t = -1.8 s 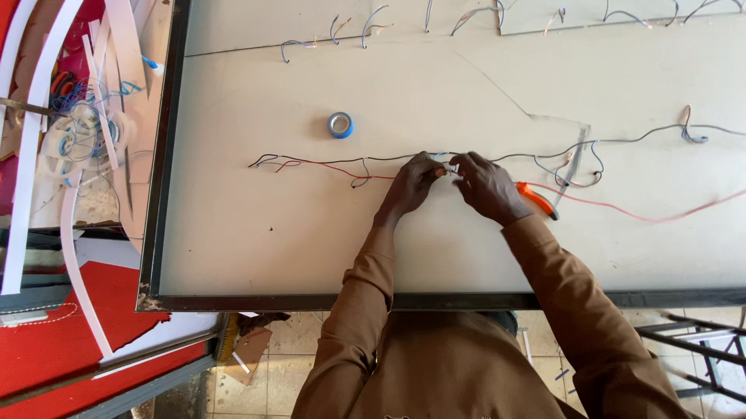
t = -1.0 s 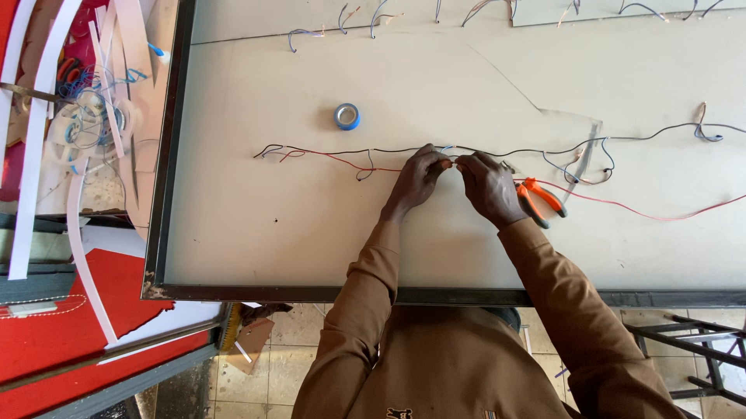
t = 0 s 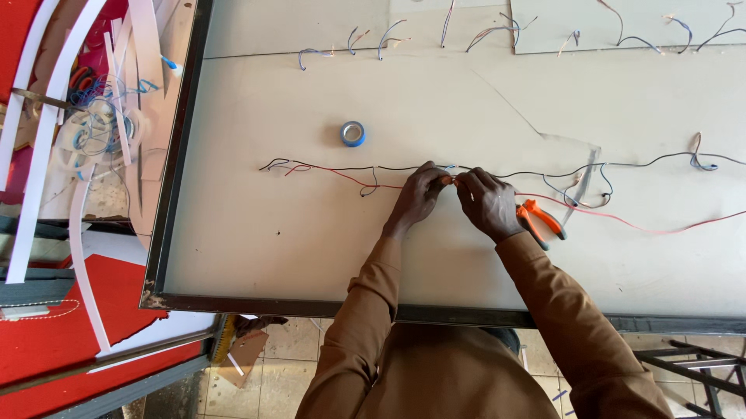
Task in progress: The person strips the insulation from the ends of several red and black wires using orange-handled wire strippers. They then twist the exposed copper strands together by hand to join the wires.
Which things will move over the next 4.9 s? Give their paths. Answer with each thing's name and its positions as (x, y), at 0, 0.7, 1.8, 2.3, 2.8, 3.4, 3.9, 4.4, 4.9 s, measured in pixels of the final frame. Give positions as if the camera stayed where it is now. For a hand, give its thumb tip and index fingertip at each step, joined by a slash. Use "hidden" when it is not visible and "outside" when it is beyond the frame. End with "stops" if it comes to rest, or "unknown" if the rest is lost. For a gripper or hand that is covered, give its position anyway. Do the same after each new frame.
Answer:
orange-handled wire strippers: (532, 212) hidden (523, 211) (582, 225) (623, 238) (600, 219) (593, 211) (563, 205) (583, 206)
long red wire: (555, 201) (560, 204) (558, 193) (565, 190) (560, 200) (553, 187) (566, 187) (544, 183) (577, 194)
left hand: (449, 179)/(452, 181) (451, 178)/(453, 182) (460, 190)/(459, 187) (480, 191)/(471, 181) (534, 178)/(535, 183) (535, 179)/(539, 177) (547, 180)/(555, 170) (517, 175)/(532, 173) (561, 200)/(559, 200)
right hand: (458, 180)/(458, 184) (467, 171)/(464, 175) (508, 212)/(525, 187) (585, 227)/(578, 210) (604, 241)/(584, 226) (575, 230)/(563, 213) (559, 220)/(553, 206) (541, 208)/(539, 198) (565, 223)/(563, 201)

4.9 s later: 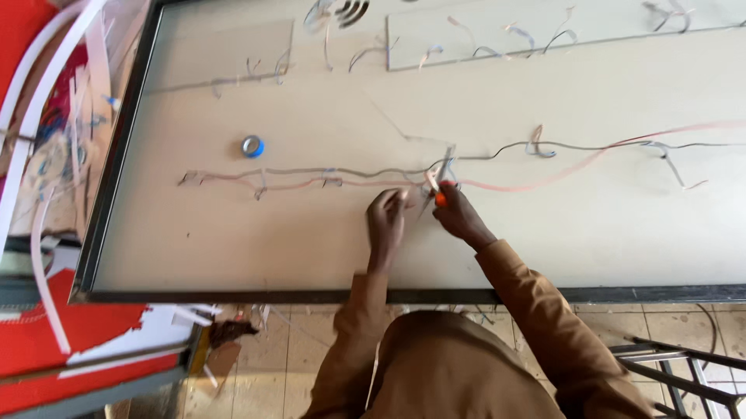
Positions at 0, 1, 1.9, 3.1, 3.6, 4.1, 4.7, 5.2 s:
orange-handled wire strippers: (439, 196) (463, 199) stops
long red wire: (420, 184) (420, 167) (410, 171) (420, 168) (423, 169) (423, 168) (426, 165) (429, 171)
left hand: (404, 190)/(408, 190) (417, 165)/(421, 167) (405, 168)/(411, 167) (417, 176)/(421, 167) (423, 176)/(420, 167) (424, 172)/(422, 167) (427, 169)/(429, 163) (425, 172)/(425, 171)
right hand: (438, 214)/(436, 194) (423, 210)/(425, 192) (409, 209)/(414, 189) (431, 160)/(436, 162) (433, 159)/(434, 156) (431, 157)/(432, 156) (434, 156)/(440, 160) (441, 162)/(443, 159)

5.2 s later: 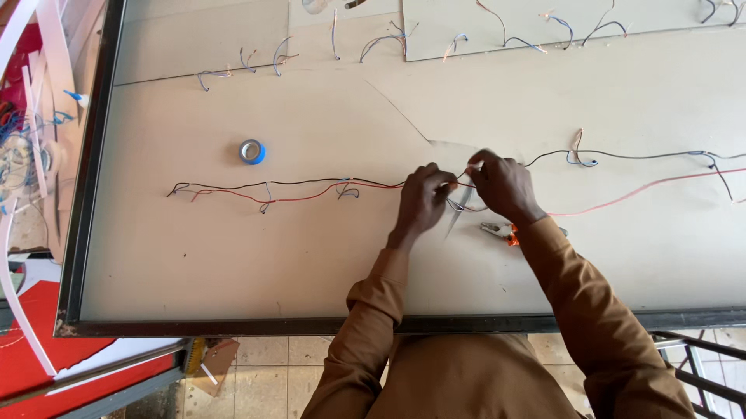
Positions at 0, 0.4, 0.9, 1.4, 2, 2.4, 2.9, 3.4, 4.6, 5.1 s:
long red wire: (459, 183) (452, 188) (456, 193) (458, 189) (455, 192) (454, 199) (456, 198) (452, 194) (450, 190) (450, 187)
left hand: (457, 185)/(456, 184) (451, 187)/(454, 189) (449, 197)/(454, 193) (450, 190)/(452, 190) (450, 203)/(452, 201) (451, 201)/(449, 207) (455, 199)/(453, 201) (452, 194)/(453, 198) (450, 188)/(452, 188) (450, 186)/(451, 189)
right hand: (472, 172)/(473, 168) (456, 198)/(455, 189) (461, 189)/(459, 192) (470, 207)/(467, 186) (458, 184)/(459, 188) (462, 203)/(460, 192) (463, 198)/(458, 210) (459, 194)/(461, 199) (459, 192)/(452, 199) (451, 186)/(458, 188)

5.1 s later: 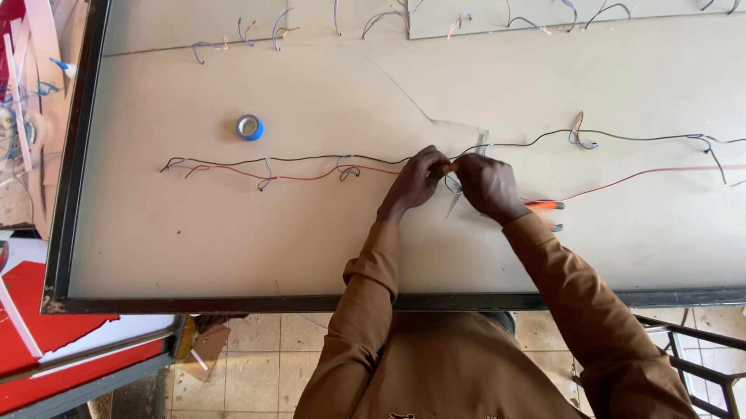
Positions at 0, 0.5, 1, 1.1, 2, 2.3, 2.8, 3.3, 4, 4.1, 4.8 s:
long red wire: (451, 168) (453, 168) (454, 173) (453, 171) (457, 171) (454, 172) (454, 183) (456, 183) (451, 184) (451, 180) (460, 187)
left hand: (451, 166)/(452, 169) (450, 167)/(450, 168) (452, 170)/(453, 169) (452, 169)/(452, 169) (452, 177)/(453, 174) (450, 176)/(454, 175) (451, 188)/(450, 184) (452, 189)/(454, 185) (449, 188)/(450, 186) (445, 187)/(449, 184) (457, 190)/(452, 189)
right hand: (452, 166)/(458, 169) (459, 169)/(460, 166) (460, 173)/(453, 181) (462, 182)/(454, 179) (471, 173)/(472, 163) (467, 175)/(461, 176) (461, 188)/(459, 178) (464, 180)/(461, 192) (458, 184)/(456, 198) (467, 181)/(465, 187) (505, 223)/(506, 207)

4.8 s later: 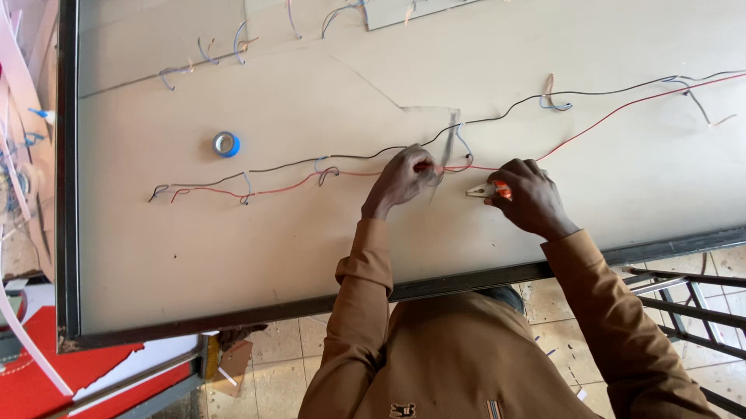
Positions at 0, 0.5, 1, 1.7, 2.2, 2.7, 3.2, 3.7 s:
orange-handled wire strippers: (500, 191) (590, 140) (687, 178) (562, 182) (552, 181) (535, 178) (536, 175) (550, 167)
long red wire: (441, 170) (447, 164) (461, 173) (456, 159) (455, 159) (449, 156) (452, 159) (450, 135)
left hand: (438, 173)/(433, 173) (440, 167)/(434, 174) (458, 177)/(450, 178) (456, 156)/(452, 158) (439, 167)/(455, 174) (429, 154)/(437, 149) (430, 161)/(445, 160) (445, 142)/(449, 137)
right hand: (494, 199)/(492, 182) (543, 152)/(549, 133) (510, 185)/(503, 195) (465, 190)/(457, 182) (459, 184)/(455, 175) (459, 180)/(453, 170) (460, 188)/(456, 169) (506, 177)/(496, 156)

